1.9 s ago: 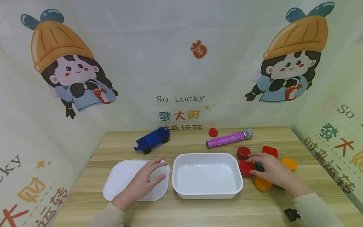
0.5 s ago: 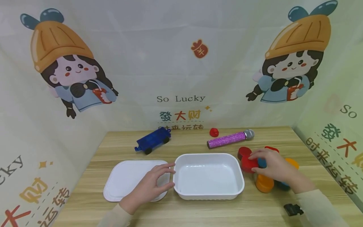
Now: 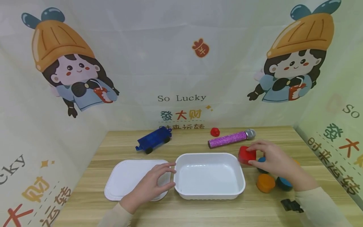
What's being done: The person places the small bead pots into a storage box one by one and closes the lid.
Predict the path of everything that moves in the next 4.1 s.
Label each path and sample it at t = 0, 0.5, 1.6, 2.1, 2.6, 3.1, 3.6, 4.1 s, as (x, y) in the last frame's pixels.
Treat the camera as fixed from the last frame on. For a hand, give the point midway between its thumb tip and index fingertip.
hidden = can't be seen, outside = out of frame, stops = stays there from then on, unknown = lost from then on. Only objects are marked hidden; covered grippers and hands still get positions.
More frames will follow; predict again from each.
red square bead pot: (247, 155) (223, 160) (187, 169) stops
right hand: (238, 154) (217, 159) (183, 166) (182, 167) (195, 165) (214, 165) (233, 170) (250, 176)

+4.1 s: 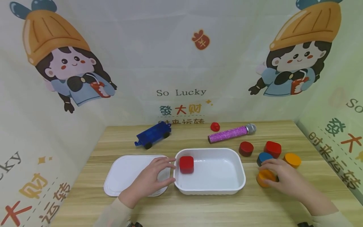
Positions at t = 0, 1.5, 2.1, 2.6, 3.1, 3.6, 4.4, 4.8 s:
orange round bead pot: (266, 178) (255, 164) (223, 166) (204, 177) (194, 180) (188, 180) stops
right hand: (250, 172) (246, 162) (218, 164) (199, 174) (189, 176) (184, 177) (195, 174) (218, 167)

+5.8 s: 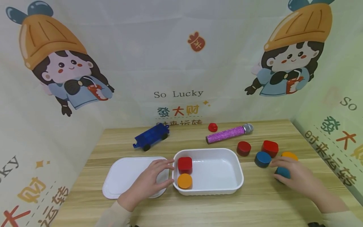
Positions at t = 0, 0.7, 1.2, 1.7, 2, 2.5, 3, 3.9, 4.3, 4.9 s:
blue round bead pot: (283, 173) (284, 175) (284, 175) (266, 169) (251, 163) (228, 162) (206, 164) (200, 166) stops
right hand: (260, 168) (269, 170) (269, 172) (254, 167) (240, 162) (219, 161) (199, 162) (193, 163) (204, 159) (232, 152)

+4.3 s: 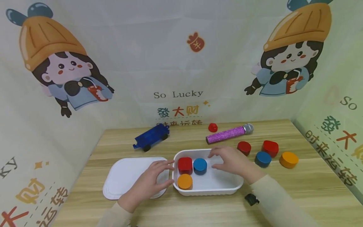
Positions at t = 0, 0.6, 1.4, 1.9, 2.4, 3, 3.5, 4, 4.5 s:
blue round bead pot: (263, 159) (263, 159) (263, 159) (263, 160) (255, 158) (234, 159) (214, 171) (204, 180) (201, 181)
right hand: (204, 159) (233, 152) (252, 158) (252, 159) (245, 157) (227, 159) (208, 171) (199, 178) (196, 179)

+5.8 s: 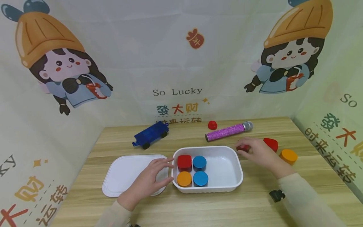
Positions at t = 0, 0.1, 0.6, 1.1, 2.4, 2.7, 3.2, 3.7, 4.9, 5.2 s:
red round bead pot: (243, 148) (243, 148) (244, 146) (244, 146) (241, 142) (230, 146) (216, 158) (213, 162) stops
right hand: (228, 147) (230, 145) (232, 145) (232, 145) (230, 143) (222, 147) (207, 158) (206, 161) (239, 145) (246, 142)

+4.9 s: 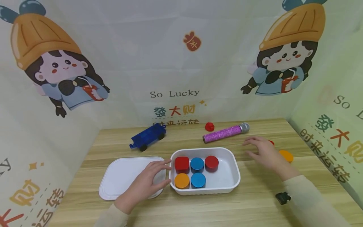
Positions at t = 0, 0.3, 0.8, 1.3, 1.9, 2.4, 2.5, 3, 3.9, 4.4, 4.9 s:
red square bead pot: (271, 143) (271, 143) (265, 147) (266, 147) (261, 149) (248, 149) (244, 149) (227, 163) (215, 178) stops
right hand: (236, 146) (243, 143) (251, 144) (255, 145) (250, 148) (238, 148) (235, 149) (220, 162) (209, 175) stops

